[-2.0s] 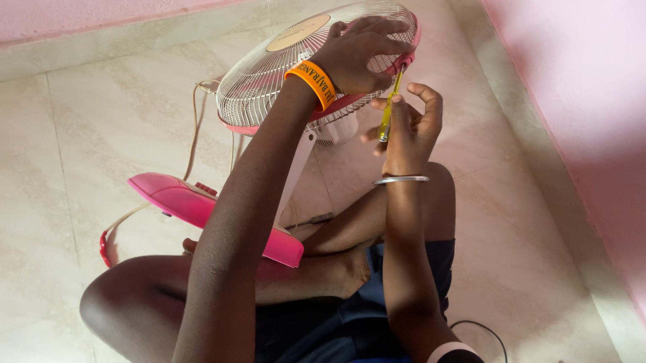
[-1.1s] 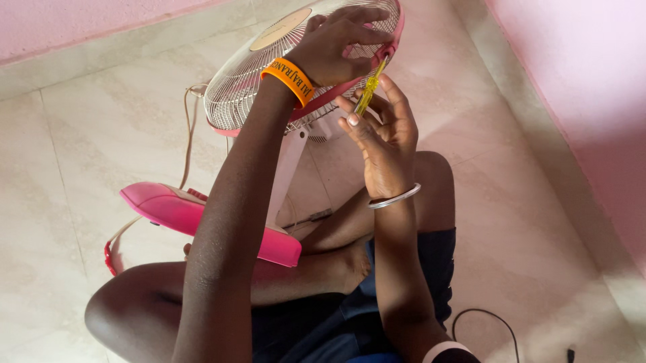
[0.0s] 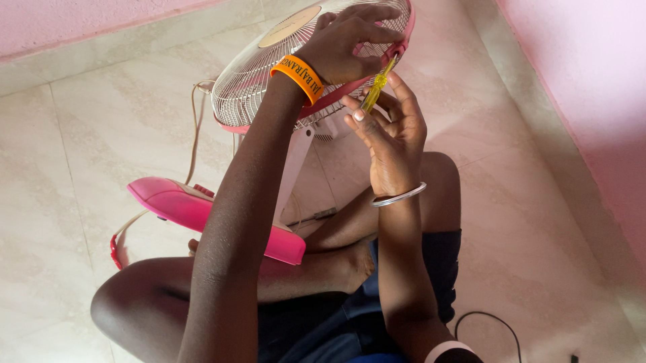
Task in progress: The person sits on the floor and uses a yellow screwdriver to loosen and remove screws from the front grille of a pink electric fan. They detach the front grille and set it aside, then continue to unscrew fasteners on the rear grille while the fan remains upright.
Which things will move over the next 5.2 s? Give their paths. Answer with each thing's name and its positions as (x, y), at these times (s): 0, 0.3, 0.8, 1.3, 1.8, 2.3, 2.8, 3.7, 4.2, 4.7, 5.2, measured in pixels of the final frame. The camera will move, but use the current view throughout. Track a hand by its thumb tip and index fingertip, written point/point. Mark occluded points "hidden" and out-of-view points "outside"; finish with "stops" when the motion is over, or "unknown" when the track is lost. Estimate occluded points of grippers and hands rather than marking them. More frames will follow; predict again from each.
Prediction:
left hand: (382, 72)/(400, 43) (380, 72)/(400, 42) (384, 72)/(402, 42) (372, 62)/(402, 43) (371, 63)/(400, 43) (371, 61)/(399, 41) (372, 57)/(394, 40) (368, 64)/(389, 47) stops
right hand: (359, 110)/(388, 71) (365, 109)/(391, 74) (379, 101)/(366, 86) (384, 93)/(367, 82) (380, 96)/(366, 90) (380, 91)/(369, 86) (380, 88)/(367, 85) (375, 90)/(365, 95) (385, 93)/(375, 92) (374, 100)/(357, 83) (376, 105)/(362, 91)

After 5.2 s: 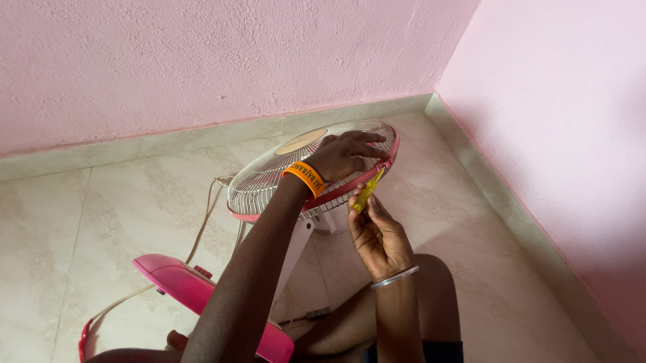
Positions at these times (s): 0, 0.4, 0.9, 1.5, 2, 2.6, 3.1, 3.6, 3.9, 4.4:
right hand: (374, 201)/(363, 189) (376, 200)/(364, 191) (377, 200)/(368, 193) (380, 194)/(365, 187) (380, 193)/(369, 188) (379, 197)/(367, 188) (377, 201)/(367, 190) (380, 199)/(370, 192) (381, 197)/(367, 191) (382, 198)/(375, 196)

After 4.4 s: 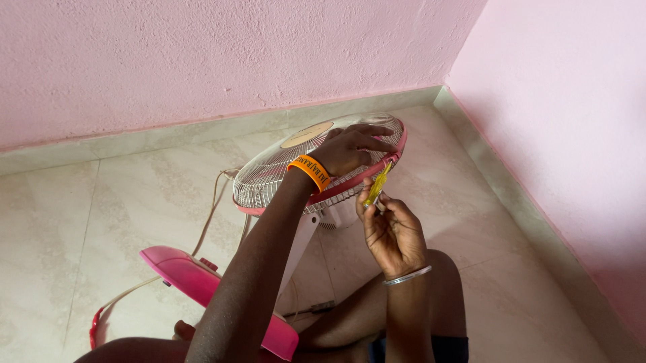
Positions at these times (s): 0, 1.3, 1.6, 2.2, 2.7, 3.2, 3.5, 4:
right hand: (388, 196)/(381, 193) (385, 198)/(371, 187) (385, 196)/(370, 186) (384, 203)/(372, 184) (387, 202)/(374, 187) (386, 199)/(372, 186) (391, 195)/(372, 185) (394, 193)/(379, 183)

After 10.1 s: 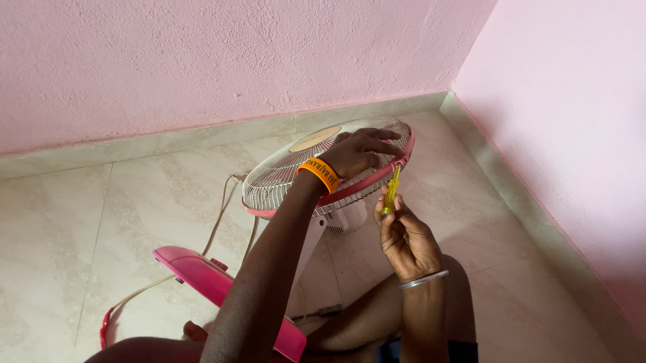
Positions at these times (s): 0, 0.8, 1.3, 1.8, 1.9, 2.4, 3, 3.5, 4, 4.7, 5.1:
yellow screwdriver: (392, 190) (379, 184) (389, 188) stops
left hand: (379, 166)/(400, 155) (366, 164)/(390, 155) (377, 164)/(397, 155) stops

